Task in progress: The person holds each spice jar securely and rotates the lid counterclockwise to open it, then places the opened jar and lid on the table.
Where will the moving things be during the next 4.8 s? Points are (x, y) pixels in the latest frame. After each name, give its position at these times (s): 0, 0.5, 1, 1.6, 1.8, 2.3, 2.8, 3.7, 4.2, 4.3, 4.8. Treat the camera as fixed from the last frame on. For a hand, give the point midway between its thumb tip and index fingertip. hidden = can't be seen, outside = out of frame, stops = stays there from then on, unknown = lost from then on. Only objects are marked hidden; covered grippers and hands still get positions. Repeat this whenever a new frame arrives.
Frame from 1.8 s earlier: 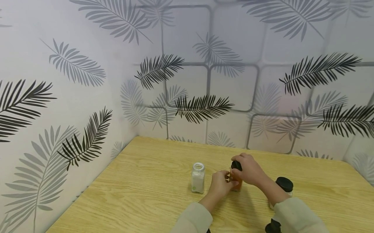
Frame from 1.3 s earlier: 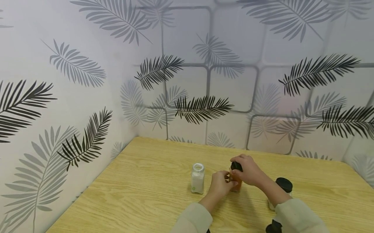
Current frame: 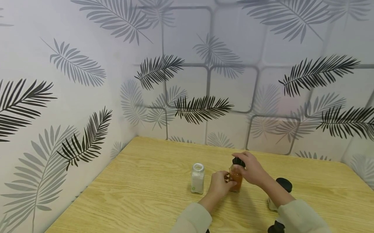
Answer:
black lid of the red spice jar: (238, 162) (246, 162) (247, 175) (245, 192) (243, 197) (239, 205) (237, 206) (235, 210) (230, 211) stops
right hand: (230, 157) (236, 156) (238, 169) (237, 186) (236, 190) (232, 196) (231, 199) (231, 201) stops

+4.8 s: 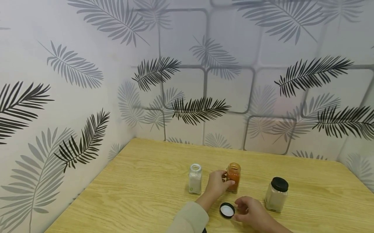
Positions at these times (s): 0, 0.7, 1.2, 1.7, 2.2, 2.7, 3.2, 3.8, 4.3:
left hand: (229, 173) (228, 177) (227, 178) (228, 186) (232, 188) (244, 187) (253, 187) (260, 186) (263, 185)
right hand: (230, 203) (239, 196) (245, 189) (254, 187) (262, 183) (271, 181) (274, 179) (274, 178) (270, 176)

